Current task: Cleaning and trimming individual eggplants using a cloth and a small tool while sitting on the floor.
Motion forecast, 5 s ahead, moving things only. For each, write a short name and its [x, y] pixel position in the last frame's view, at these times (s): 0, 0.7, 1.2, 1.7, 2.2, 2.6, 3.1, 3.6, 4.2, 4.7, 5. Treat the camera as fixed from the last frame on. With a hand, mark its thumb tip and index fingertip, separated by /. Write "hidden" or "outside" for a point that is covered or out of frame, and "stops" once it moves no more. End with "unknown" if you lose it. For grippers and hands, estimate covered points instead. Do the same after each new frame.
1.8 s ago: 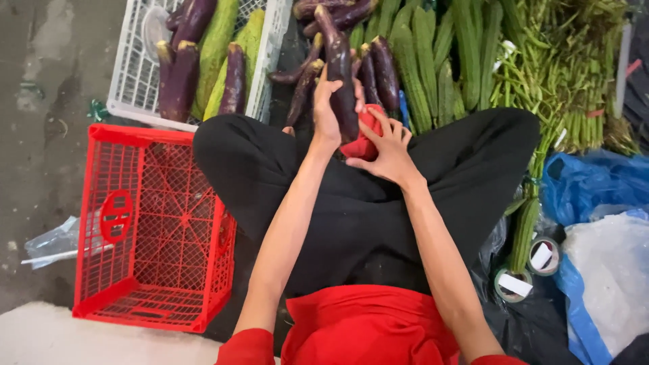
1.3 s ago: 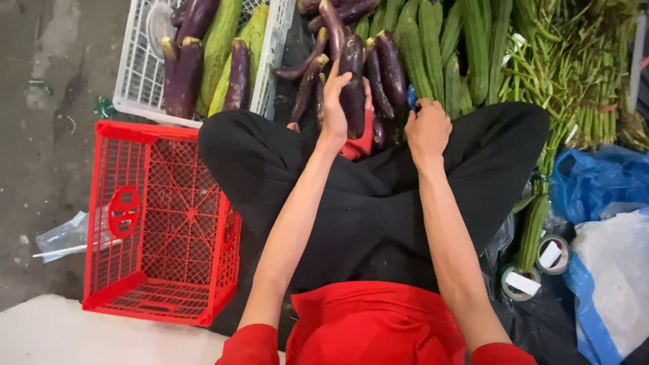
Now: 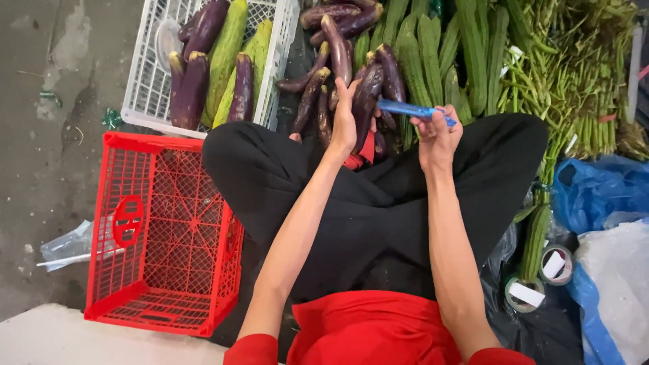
dark purple eggplant: [366, 101] [366, 98] [358, 99] [367, 98] [389, 116] [387, 130] [388, 131] [388, 131] [366, 98] [363, 95] [383, 103]
red cloth: [363, 148] [363, 148] [363, 148] [363, 148] [363, 148] [363, 148] [363, 148] [363, 148] [365, 148] [391, 128] [395, 132]
blue utility knife: [416, 112] [414, 112] [432, 104] [434, 97] [426, 86] [431, 96] stops
left hand: [337, 81]/[374, 80] [339, 76]/[374, 74] [340, 74]/[366, 82] [363, 96]/[367, 63] [389, 115]/[387, 89] [403, 125]/[392, 111] [400, 129]/[394, 113] [399, 133]/[395, 114] [352, 78]/[366, 59] [358, 89]/[357, 58] [387, 98]/[385, 78]
right hand: [439, 108]/[440, 110] [433, 108]/[446, 120] [456, 104]/[457, 110] [413, 117]/[425, 99] [424, 108]/[425, 80] [400, 122]/[409, 103] [401, 117]/[409, 102] [404, 115]/[410, 100] [351, 157]/[368, 134] [415, 128]/[410, 111] [398, 126]/[411, 86]

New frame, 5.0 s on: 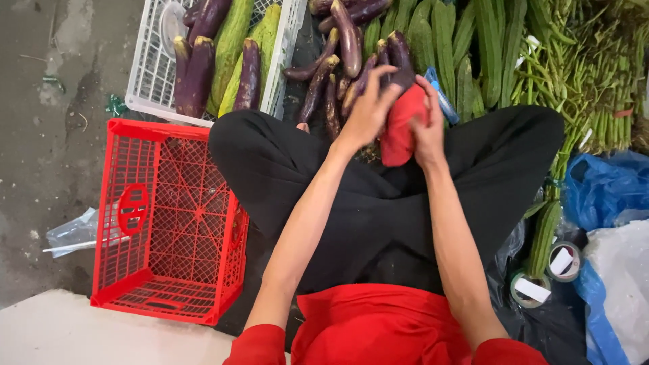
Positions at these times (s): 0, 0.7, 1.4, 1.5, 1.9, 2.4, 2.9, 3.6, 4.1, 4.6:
dark purple eggplant: [390, 96] [386, 113] [386, 114] [388, 111] [379, 119] [365, 129] [381, 138] [382, 143] [383, 129] [368, 141]
red cloth: [403, 126] [399, 133] [415, 120] [420, 116] [407, 117] [390, 116] [407, 130] [405, 139] [403, 119] [389, 132]
left hand: [394, 90]/[393, 70] [409, 102]/[400, 86] [402, 109]/[393, 98] [397, 102]/[391, 93] [392, 99]/[394, 92] [354, 93]/[369, 85] [388, 106]/[400, 105] [393, 102]/[389, 106] [384, 77]/[384, 77] [381, 95]/[372, 108]
right hand: [405, 120]/[419, 79] [399, 117]/[431, 71] [424, 108]/[445, 91] [430, 106]/[452, 89] [408, 123]/[413, 89] [373, 121]/[375, 94] [389, 128]/[398, 79] [395, 134]/[395, 89] [400, 109]/[414, 96] [372, 144]/[390, 110]

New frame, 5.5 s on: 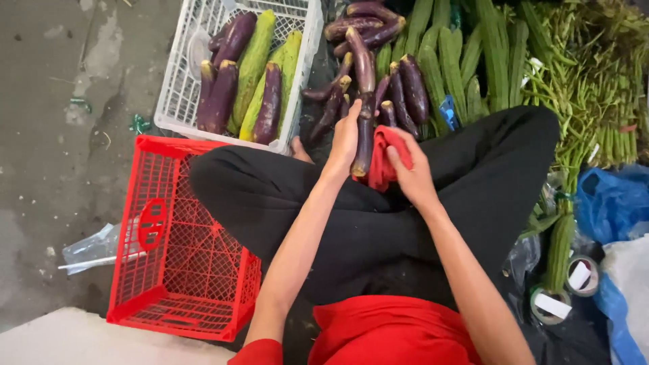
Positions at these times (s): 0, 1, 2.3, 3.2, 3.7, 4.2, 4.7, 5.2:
dark purple eggplant: [363, 137] [361, 105] [363, 151] [348, 148] [341, 139] [277, 99] [251, 79] [251, 79]
red cloth: [387, 156] [352, 154] [379, 172] [363, 176] [368, 163] [311, 102] [357, 144] [373, 132]
left hand: [360, 101]/[374, 115] [368, 120]/[356, 77] [368, 113]/[358, 143] [331, 94]/[327, 127] [299, 92]/[307, 119] [251, 126]/[262, 98] [272, 109]/[283, 79] [334, 99]/[340, 88]
right hand: [387, 148]/[386, 130] [336, 165]/[385, 122] [365, 176]/[385, 157] [340, 170]/[358, 145] [371, 155]/[379, 141] [324, 81]/[316, 82] [358, 131]/[373, 122] [412, 117]/[411, 110]

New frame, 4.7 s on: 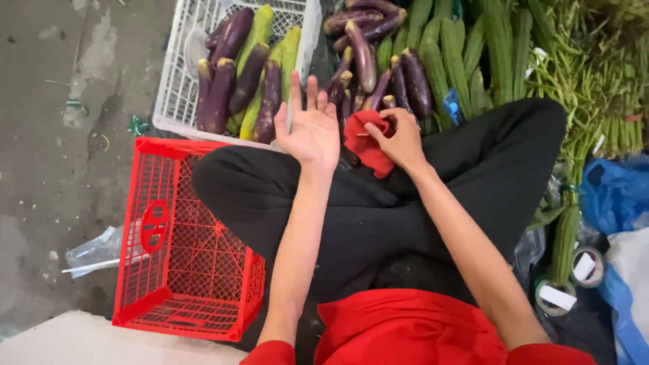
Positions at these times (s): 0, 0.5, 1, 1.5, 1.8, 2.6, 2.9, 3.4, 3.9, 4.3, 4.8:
red cloth: [367, 140] [384, 128] [384, 128] [384, 128] [384, 128] [384, 128] [385, 124] [406, 122] [450, 110] [464, 123] [405, 125]
light purple eggplant: [363, 56] [363, 56] [363, 56] [363, 56] [363, 56] [333, 89] [358, 98] [356, 99] [374, 100] [392, 112] [362, 98]
left hand: [281, 105]/[292, 73] [343, 95]/[349, 83] [342, 97]/[352, 88] [342, 100]/[351, 95] [341, 97]/[353, 92] [349, 81]/[345, 83] [369, 89]/[372, 94] [379, 95]/[373, 102] [406, 106]/[391, 109] [400, 118]/[402, 113] [392, 107]/[383, 107]
right hand: [366, 127]/[381, 118] [421, 113]/[420, 106] [413, 110]/[425, 96] [399, 117]/[400, 105] [370, 92]/[366, 76] [395, 121]/[387, 115] [380, 156]/[388, 118] [417, 122]/[421, 108] [469, 105]/[484, 99] [486, 98]/[474, 100] [430, 164]/[415, 110]

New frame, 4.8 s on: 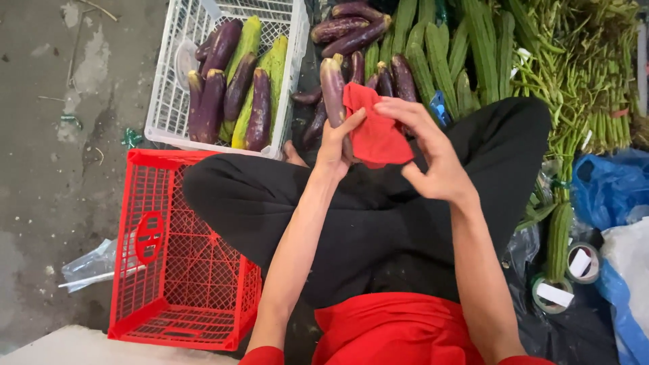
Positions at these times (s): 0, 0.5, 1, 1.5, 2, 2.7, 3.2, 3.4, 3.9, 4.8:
red cloth: [374, 128] [391, 145] [389, 130] [393, 141] [400, 129] [401, 144] [404, 144] [404, 138] [407, 121] [410, 142]
light purple eggplant: [336, 103] [347, 101] [321, 106] [357, 105] [363, 104] [369, 112] [374, 123] [374, 123] [354, 102] [368, 109]
left hand: [363, 110]/[356, 111] [384, 138]/[368, 114] [331, 100]/[335, 93] [369, 113]/[374, 111] [398, 150]/[380, 113] [394, 145]/[384, 118] [362, 117]/[376, 132] [378, 135]/[386, 123] [386, 140]/[377, 101] [400, 165]/[390, 114]
right hand: [400, 164]/[379, 112] [385, 161]/[387, 118] [402, 133]/[390, 120] [413, 121]/[392, 138] [406, 126]/[414, 82] [405, 141]/[405, 115] [412, 136]/[409, 117] [430, 148]/[408, 130] [413, 143]/[439, 65] [447, 116]/[420, 117]

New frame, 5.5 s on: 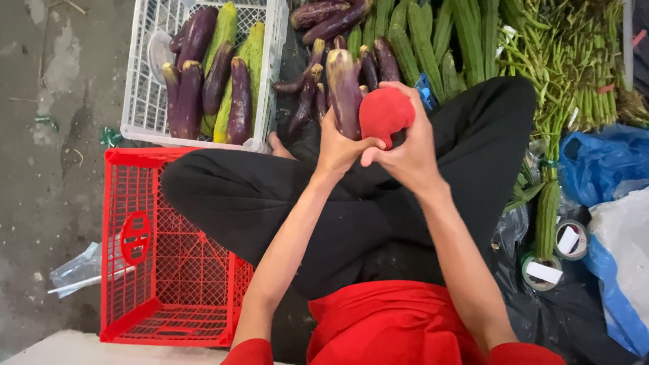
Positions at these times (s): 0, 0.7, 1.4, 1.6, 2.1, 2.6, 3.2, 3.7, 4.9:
red cloth: [385, 115] [402, 118] [350, 98] [384, 103] [393, 124] [408, 144] [387, 147] [417, 140] [349, 151]
light purple eggplant: [345, 98] [362, 109] [326, 107] [336, 103] [368, 112] [374, 114] [367, 120] [365, 122] [332, 113]
left hand: [390, 146]/[365, 97] [372, 125]/[377, 103] [318, 106]/[341, 98] [354, 121]/[364, 110] [387, 157]/[376, 128] [405, 158]/[389, 124] [388, 141]/[380, 123] [335, 108]/[374, 105] [324, 109]/[317, 77]
right hand: [351, 170]/[382, 86] [385, 107]/[394, 95] [325, 168]/[429, 93] [345, 136]/[475, 100] [352, 153]/[355, 118] [392, 131]/[390, 146] [367, 178]/[374, 127] [474, 100]/[438, 140] [330, 115]/[348, 156]

